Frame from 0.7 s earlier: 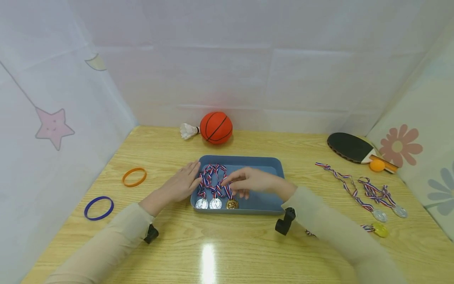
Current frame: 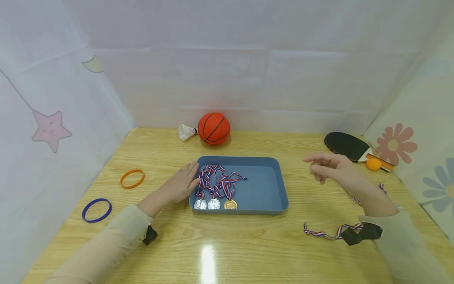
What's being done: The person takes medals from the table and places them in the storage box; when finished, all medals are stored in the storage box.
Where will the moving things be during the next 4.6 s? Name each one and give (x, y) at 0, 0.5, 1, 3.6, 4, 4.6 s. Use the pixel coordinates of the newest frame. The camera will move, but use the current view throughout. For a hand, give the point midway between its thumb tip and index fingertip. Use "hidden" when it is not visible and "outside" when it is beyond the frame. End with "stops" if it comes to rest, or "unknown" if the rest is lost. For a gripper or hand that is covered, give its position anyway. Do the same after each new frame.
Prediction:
silver medal with striped ribbon: (375, 213) (375, 213) (375, 212) (368, 171) (348, 165) (316, 172)
right hand: (302, 166) (356, 180) (366, 206) (366, 164) (344, 157) (308, 162)

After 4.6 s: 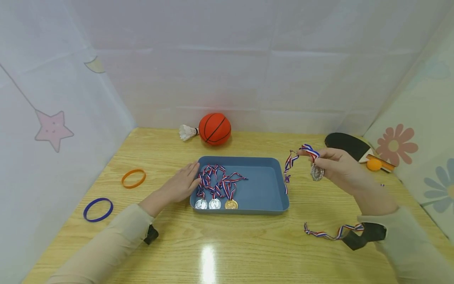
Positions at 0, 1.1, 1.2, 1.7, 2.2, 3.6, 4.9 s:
silver medal with striped ribbon: (317, 172) (261, 180) (258, 181) (252, 192) (250, 203) stops
right hand: (309, 162) (251, 173) (248, 173) (242, 185) (239, 196) (242, 190) (386, 188)

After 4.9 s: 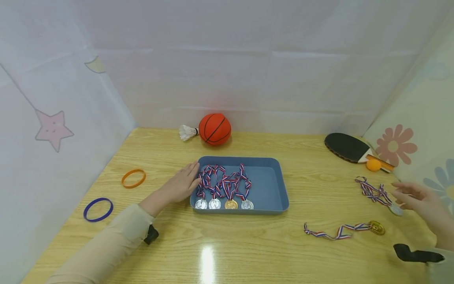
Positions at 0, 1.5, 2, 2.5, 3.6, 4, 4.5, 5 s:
silver medal with striped ribbon: (396, 209) (392, 200) (385, 181) (369, 161) (318, 161) (289, 172) (270, 171) (264, 185)
right hand: (385, 188) (385, 198) (381, 180) (368, 160) (316, 156) (287, 168) (266, 168) (260, 182)

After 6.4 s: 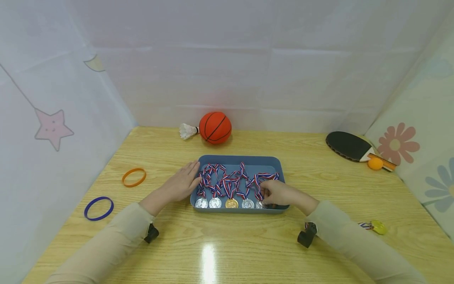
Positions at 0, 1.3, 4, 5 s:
gold medal with striped ribbon: (379, 228) (379, 228) (368, 187) (344, 178)
right hand: (258, 201) (330, 186) (359, 182) (333, 170)

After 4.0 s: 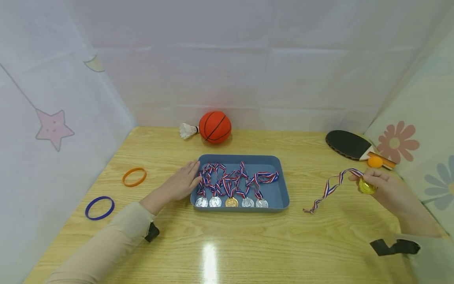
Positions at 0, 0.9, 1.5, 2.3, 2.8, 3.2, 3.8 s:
gold medal with striped ribbon: (367, 185) (343, 176) (313, 176) (285, 180) (279, 187) (278, 191) (277, 199)
right hand: (358, 180) (332, 169) (304, 170) (276, 176) (275, 182) (272, 186) (270, 194)

